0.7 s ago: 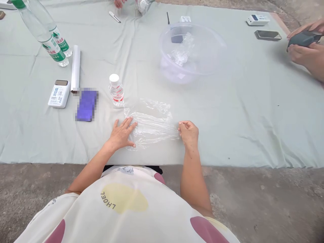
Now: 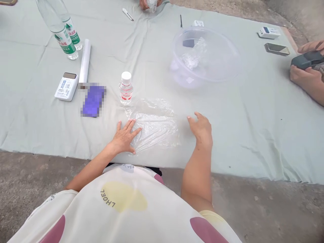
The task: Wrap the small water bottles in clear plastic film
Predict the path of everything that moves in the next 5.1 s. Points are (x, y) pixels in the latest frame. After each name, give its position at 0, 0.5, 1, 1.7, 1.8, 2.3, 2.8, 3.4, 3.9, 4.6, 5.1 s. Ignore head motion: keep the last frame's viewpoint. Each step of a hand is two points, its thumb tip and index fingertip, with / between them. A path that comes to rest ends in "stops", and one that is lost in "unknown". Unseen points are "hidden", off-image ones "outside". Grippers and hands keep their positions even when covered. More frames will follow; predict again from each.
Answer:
small water bottle with red label: (126, 88) (125, 88) (145, 129) (135, 128) (135, 128) (131, 128) (132, 132) (134, 128) (137, 120) (136, 123) (130, 117)
sheet of clear plastic film: (153, 126) (153, 126) (153, 126) (153, 124) (152, 125) (151, 124) (150, 128) (150, 128) (152, 132) (152, 134) (145, 131)
left hand: (133, 153)/(141, 129) (134, 155)/(141, 129) (134, 155)/(142, 130) (123, 115)/(123, 117) (119, 113)/(121, 115) (117, 110)/(117, 110) (123, 134)/(119, 134) (136, 135)/(128, 132) (137, 128)/(131, 122) (133, 138)/(127, 134) (128, 133)/(123, 127)
right hand: (187, 118)/(189, 113) (120, 98)/(125, 86) (144, 125)/(141, 125) (131, 127)/(140, 130) (131, 128)/(140, 130) (125, 132)/(136, 119) (156, 125)/(158, 118) (178, 144)/(181, 136) (150, 106)/(144, 96) (146, 106)/(144, 109) (141, 103)/(137, 104)

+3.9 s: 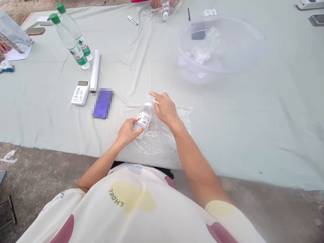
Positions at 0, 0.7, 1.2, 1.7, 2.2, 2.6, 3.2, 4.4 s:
small water bottle with red label: (144, 119) (143, 122) (136, 117) (144, 119) (149, 124) (157, 127) (182, 135) (159, 109)
sheet of clear plastic film: (161, 132) (161, 134) (153, 131) (156, 133) (156, 134) (159, 133) (183, 133) (160, 110)
left hand: (143, 128)/(138, 122) (139, 137)/(134, 134) (135, 132)/(130, 127) (135, 135)/(139, 131) (147, 147)/(149, 145) (141, 145)/(148, 143) (178, 160)/(184, 141) (145, 113)/(164, 119)
right hand: (156, 105)/(150, 96) (152, 106)/(151, 109) (147, 103)/(144, 104) (160, 106)/(155, 106) (152, 111)/(151, 113) (167, 121)/(162, 117) (204, 127)/(201, 121) (165, 86)/(169, 91)

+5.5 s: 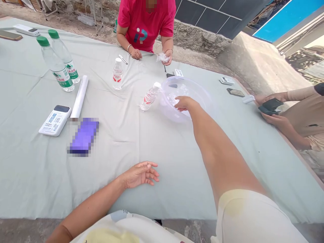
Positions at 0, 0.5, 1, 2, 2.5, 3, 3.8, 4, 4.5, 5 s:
sheet of clear plastic film: (177, 99) (189, 106) (142, 159) (146, 180) (153, 186) (151, 193) (151, 193) (152, 178) (150, 166) (150, 166)
left hand: (151, 165)/(157, 167) (149, 163)/(155, 164) (142, 159)/(144, 155) (115, 161)/(114, 159) (128, 177)/(134, 166) (119, 188)/(120, 153) (115, 161)/(109, 152) (125, 166)/(122, 166) (90, 157)/(89, 156) (127, 171)/(132, 147)
right hand: (174, 98)/(176, 98) (194, 100)/(193, 105) (150, 177)/(152, 169) (169, 158)/(166, 162) (166, 155)/(163, 148) (173, 169)/(175, 158) (134, 170)/(136, 159) (135, 169)/(137, 157) (136, 170)/(137, 157) (137, 171)/(137, 158)

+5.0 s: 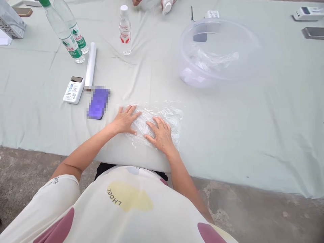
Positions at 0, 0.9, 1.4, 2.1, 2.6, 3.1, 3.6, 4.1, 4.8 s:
small water bottle with red label: (125, 31) (123, 28) (133, 70) (137, 123) (139, 130) (142, 129) (140, 129) (140, 131) (144, 128)
sheet of clear plastic film: (154, 126) (154, 126) (154, 126) (154, 126) (154, 126) (154, 126) (154, 132) (154, 133) (159, 135)
left hand: (136, 134)/(142, 114) (131, 36)/(120, 29) (131, 56)/(135, 67) (140, 110)/(141, 118) (149, 129)/(137, 127) (119, 120)/(117, 122) (130, 135)/(127, 135) (136, 143)/(136, 142) (144, 149)/(151, 149)
right hand: (146, 134)/(146, 123) (147, 137)/(149, 118) (139, 135)/(137, 116) (141, 138)/(143, 120) (162, 127)/(163, 117) (137, 134)/(143, 123) (140, 132)/(142, 123) (132, 105)/(122, 103) (155, 108)/(147, 110)

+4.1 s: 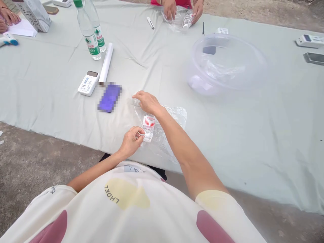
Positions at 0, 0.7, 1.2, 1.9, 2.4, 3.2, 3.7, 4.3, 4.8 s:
small water bottle with red label: (148, 126) (152, 124) (160, 125) (172, 131) (181, 136) (190, 140) (190, 147) (171, 140) (157, 127)
sheet of clear plastic film: (161, 130) (165, 133) (166, 133) (171, 132) (179, 135) (188, 140) (188, 147) (170, 140) (157, 128)
left hand: (143, 137)/(144, 136) (150, 143)/(156, 145) (167, 151)/(167, 150) (176, 161)/(176, 158) (186, 186)/(184, 186) (190, 160)/(177, 145) (179, 158)/(182, 147) (153, 135)/(160, 136) unknown
right hand: (142, 102)/(133, 99) (164, 107)/(156, 108) (165, 110)/(161, 114) (178, 110)/(174, 109) (189, 129)/(188, 126) (195, 123)/(187, 124) (217, 125)/(209, 126) (208, 123)/(197, 128) (157, 126)/(156, 132)

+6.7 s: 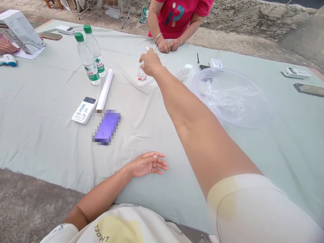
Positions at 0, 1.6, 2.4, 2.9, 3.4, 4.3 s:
small water bottle with red label: (143, 72) (151, 140) stops
sheet of clear plastic film: (228, 100) hidden (180, 167) (166, 174) (162, 163) (159, 178)
left hand: (158, 156)/(164, 157) (158, 157)/(163, 156) (173, 166)/(168, 162) (158, 168)/(157, 172) unknown

